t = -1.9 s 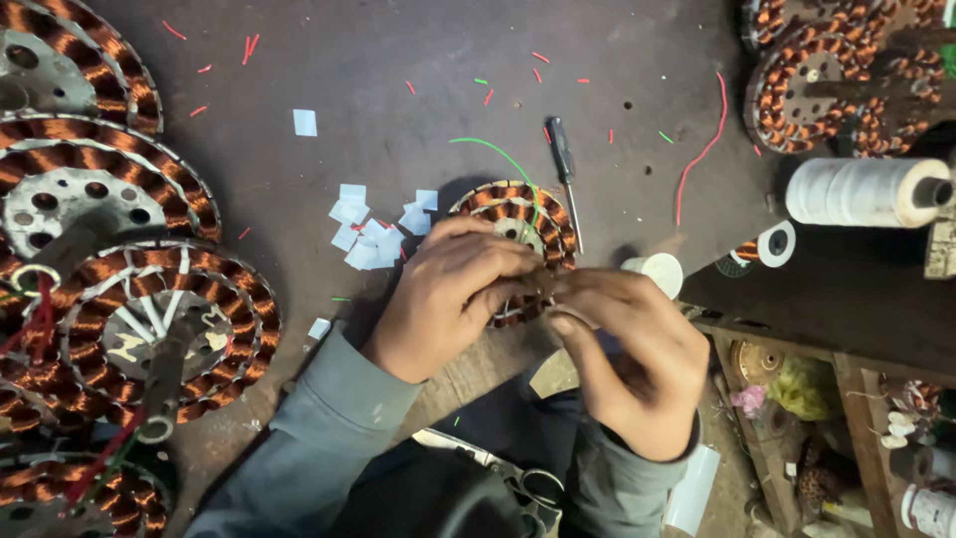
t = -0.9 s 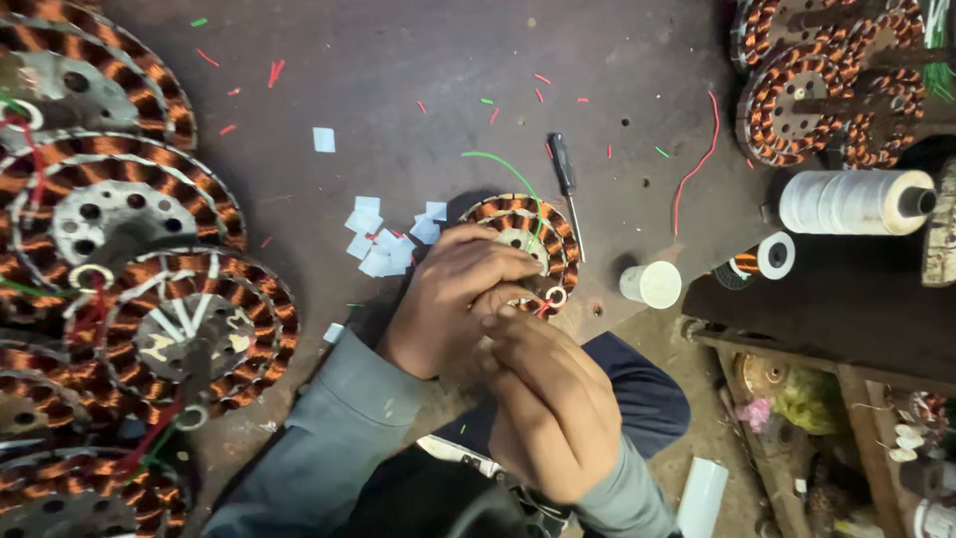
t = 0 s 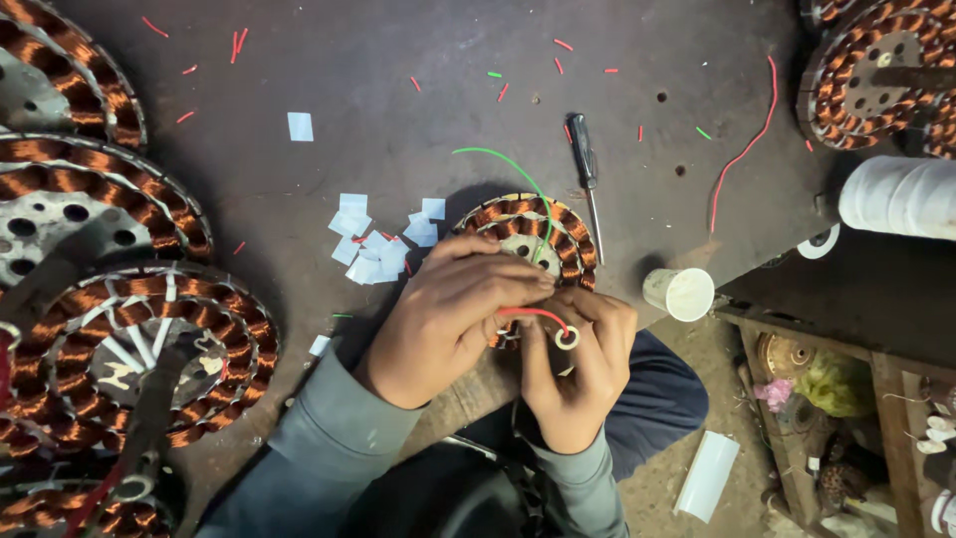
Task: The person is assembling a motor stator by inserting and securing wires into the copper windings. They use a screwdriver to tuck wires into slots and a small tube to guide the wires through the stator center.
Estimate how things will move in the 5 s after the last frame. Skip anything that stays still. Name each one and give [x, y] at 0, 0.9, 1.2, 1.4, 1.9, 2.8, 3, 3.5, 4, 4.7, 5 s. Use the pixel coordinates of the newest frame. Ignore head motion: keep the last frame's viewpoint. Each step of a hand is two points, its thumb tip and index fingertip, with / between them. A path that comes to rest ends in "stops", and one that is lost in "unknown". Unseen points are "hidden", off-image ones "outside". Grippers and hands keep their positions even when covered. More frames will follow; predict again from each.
copper-wound stator with metal shaft: [523, 265] [510, 255] [520, 264] [515, 263] [509, 262] [515, 265] [512, 263] [510, 319] [531, 355] [515, 421] [527, 446]
black-handled screwdriver: [589, 178] [589, 178] [589, 178] [589, 178] [589, 178] [589, 178] [589, 178] [589, 178] [598, 185] [605, 192] [669, 209]
red lead wire: [533, 312] [517, 357] [518, 383] [509, 380] [518, 387] [562, 351] [621, 268] [583, 244] [583, 268] [466, 253] [514, 275]
left hand: [518, 311]/[536, 290] [540, 328]/[543, 310] [531, 361]/[543, 345] [535, 358]/[539, 337] [548, 358]/[543, 328] [540, 349]/[554, 316] [530, 329]/[554, 270] [534, 323]/[548, 282] [572, 360]/[561, 316] [511, 390]/[516, 309] [526, 414]/[542, 327]
right hand: [528, 320]/[546, 308] [499, 324]/[532, 291] [520, 313]/[549, 296] [510, 328]/[538, 299] [508, 330]/[541, 301] [529, 329]/[548, 304] [535, 309]/[548, 297] [595, 225]/[615, 218] [615, 227]/[626, 219] [617, 241]/[636, 236] [678, 267]/[691, 265]

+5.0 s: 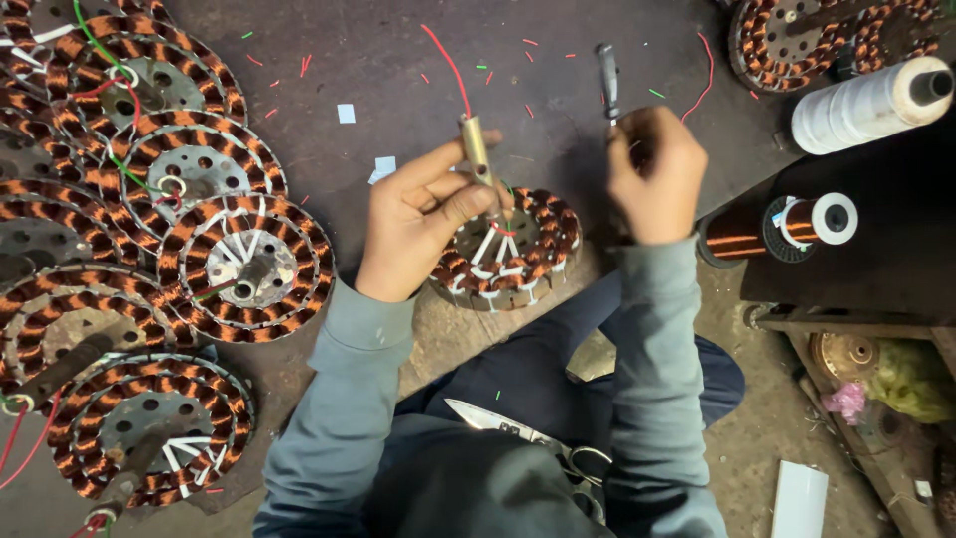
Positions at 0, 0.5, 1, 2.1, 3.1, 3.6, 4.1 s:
copper-wound stator with metal shaft: [503, 244] [513, 259] [522, 271] [524, 272] [542, 277] [540, 282] [541, 291]
black-handled screwdriver: [612, 111] [627, 248] [596, 273] [577, 282] [625, 286] [661, 265] [608, 315]
red lead wire: [451, 66] [497, 88] [530, 105] [507, 121] [562, 127] [576, 135] [581, 146]
left hand: [488, 192]/[494, 137] [511, 216]/[514, 156] [526, 234]/[538, 179] [531, 234]/[544, 183] [546, 239]/[556, 193] [541, 248]/[554, 197] [544, 256]/[561, 208]
right hand: [617, 129]/[627, 127] [597, 243]/[656, 235] [574, 259]/[629, 266] [568, 249]/[574, 246] [602, 257]/[641, 279] [638, 245]/[687, 252] [587, 273]/[631, 292]

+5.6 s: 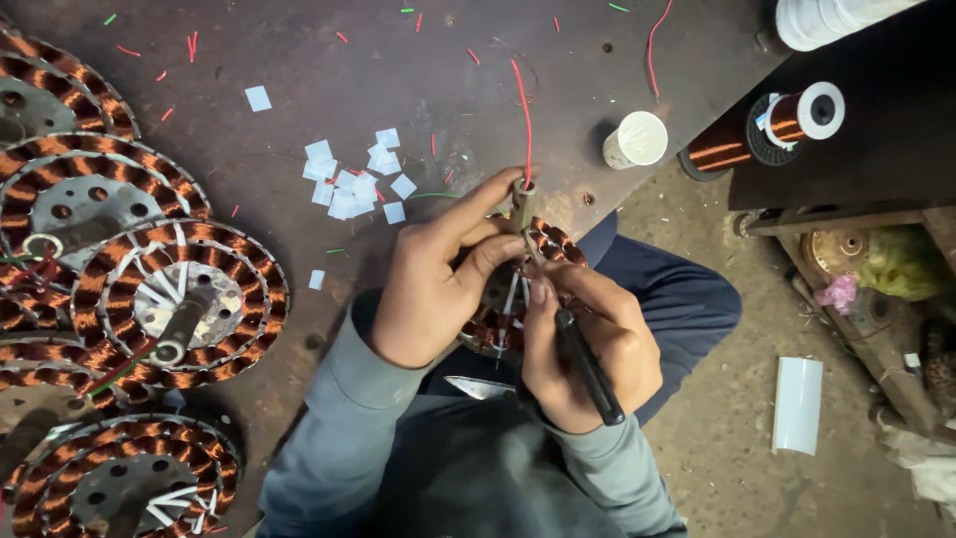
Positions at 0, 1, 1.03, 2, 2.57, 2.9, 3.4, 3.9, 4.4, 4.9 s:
copper-wound stator with metal shaft: [517, 287] [486, 280] [487, 280] [474, 274] [473, 278] [500, 292] [521, 299] stops
black-handled screwdriver: [568, 326] [506, 303] [504, 303] [529, 292] [555, 270] [610, 234] [634, 222] [639, 308] [638, 271] [645, 283]
red lead wire: [526, 120] [484, 103] [481, 101] [424, 91] [430, 91] [462, 101] [486, 104] [489, 112] [532, 123] [519, 121]
left hand: [517, 243]/[514, 169] [479, 223]/[475, 154] [479, 224]/[475, 154] [459, 218]/[434, 139] [458, 225]/[440, 154] [475, 234]/[464, 163] [491, 243]/[483, 170] [500, 246]/[495, 176] stops
right hand: [540, 280]/[586, 313] [533, 324]/[535, 321] [530, 321]/[533, 321] [494, 262]/[538, 279] [509, 247]/[558, 269] [567, 223]/[616, 226] [596, 217]/[644, 207] [589, 277]/[660, 286] [588, 254]/[647, 268] [604, 257]/[653, 260]

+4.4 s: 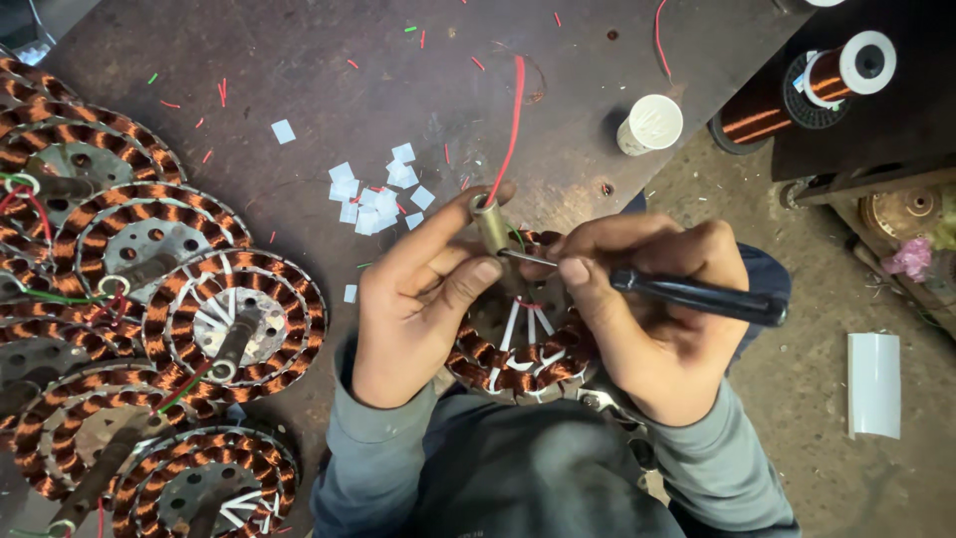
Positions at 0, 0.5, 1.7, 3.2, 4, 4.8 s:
copper-wound stator with metal shaft: [520, 311] [526, 311] [491, 230] [492, 209] [491, 208] [486, 219]
black-handled screwdriver: [630, 279] [642, 291] [549, 293] [508, 303] [526, 296] [483, 237]
red lead wire: [514, 131] [502, 130] [461, 118] [386, 152] [375, 141] [368, 154]
left hand: [493, 266]/[485, 190] [499, 260]/[487, 189] [479, 217]/[468, 177] [469, 224]/[466, 200] [466, 221]/[458, 192] [468, 231]/[460, 202]
right hand: [576, 265]/[640, 276] [596, 266]/[648, 266] [507, 272]/[544, 250] [503, 300]/[500, 267] [522, 292]/[519, 255] [496, 318]/[491, 263]

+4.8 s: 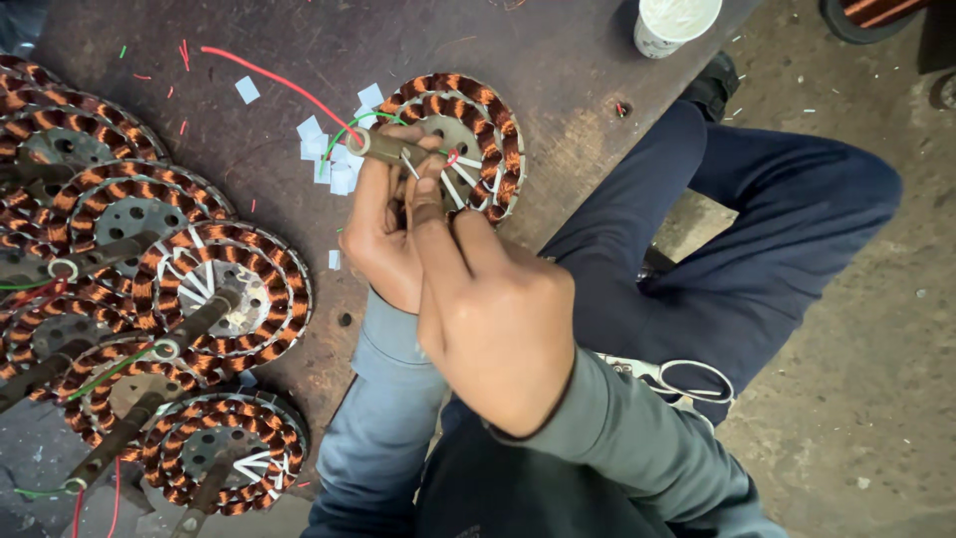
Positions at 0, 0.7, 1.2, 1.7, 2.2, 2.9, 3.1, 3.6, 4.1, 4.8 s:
copper-wound stator with metal shaft: [448, 149] [452, 143] [439, 147] [409, 145] [370, 125] [372, 112] [363, 111] [402, 133] [413, 141] [399, 129]
black-handled screwdriver: [415, 172] [421, 166] [408, 159] [496, 217] [652, 251] [537, 56] [529, 54] stops
red lead wire: [287, 84] [294, 80] [288, 76] [345, 122] [338, 232] [338, 225] [322, 226] [415, 204] [390, 225] [358, 160]
left hand: [427, 166]/[413, 131] [424, 161]/[411, 128] [416, 157]/[409, 129] [408, 162]/[407, 136] [393, 198]/[374, 177] [386, 200]/[358, 175] [383, 190]/[346, 179] [384, 206]/[345, 182] [394, 174]/[373, 117] [375, 152]/[378, 117]
right hand: [437, 267]/[418, 202] [465, 261]/[436, 196] [450, 240]/[429, 200] [485, 246]/[440, 191] [603, 245]/[624, 231] [498, 62]/[488, 43] [469, 119]/[459, 89] [463, 174]/[459, 144] [454, 198]/[454, 167] [434, 179]/[426, 140]

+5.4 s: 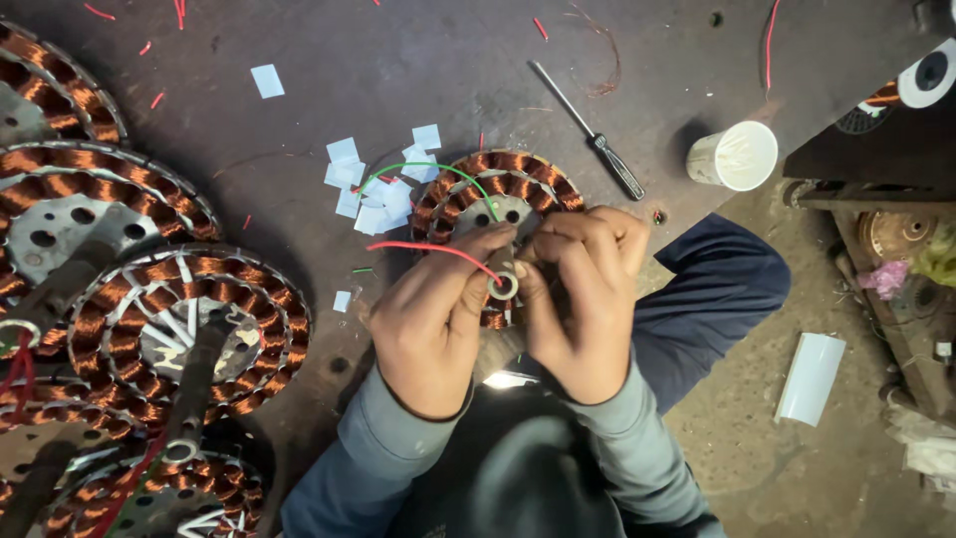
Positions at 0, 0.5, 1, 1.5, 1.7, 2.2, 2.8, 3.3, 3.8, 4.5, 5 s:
copper-wound stator with metal shaft: [499, 235] [491, 241] [491, 243] [487, 242] [487, 236] [488, 228] [490, 225] [493, 218] [491, 222] [785, 407] [814, 391]
red lead wire: [439, 248] [440, 240] [459, 239] [475, 251] [503, 269] [529, 295] [523, 313] [523, 308] [453, 247] [875, 353] outside
left hand: [482, 264]/[493, 229] [483, 268]/[491, 232] [484, 277]/[495, 241] [479, 283]/[496, 240] [478, 280]/[491, 237] [485, 281]/[500, 230] [472, 277]/[500, 223] [476, 269]/[499, 221] [479, 249]/[491, 217] [770, 425]/[788, 394] [823, 423]/[848, 407]
right hand: [518, 266]/[532, 247] [520, 273]/[529, 254] [520, 290]/[524, 269] [515, 280]/[523, 273] [522, 288]/[529, 263] [513, 284]/[527, 253] [524, 285]/[535, 246] [516, 280]/[534, 242] [518, 273]/[528, 246] [762, 410]/[808, 408] unknown

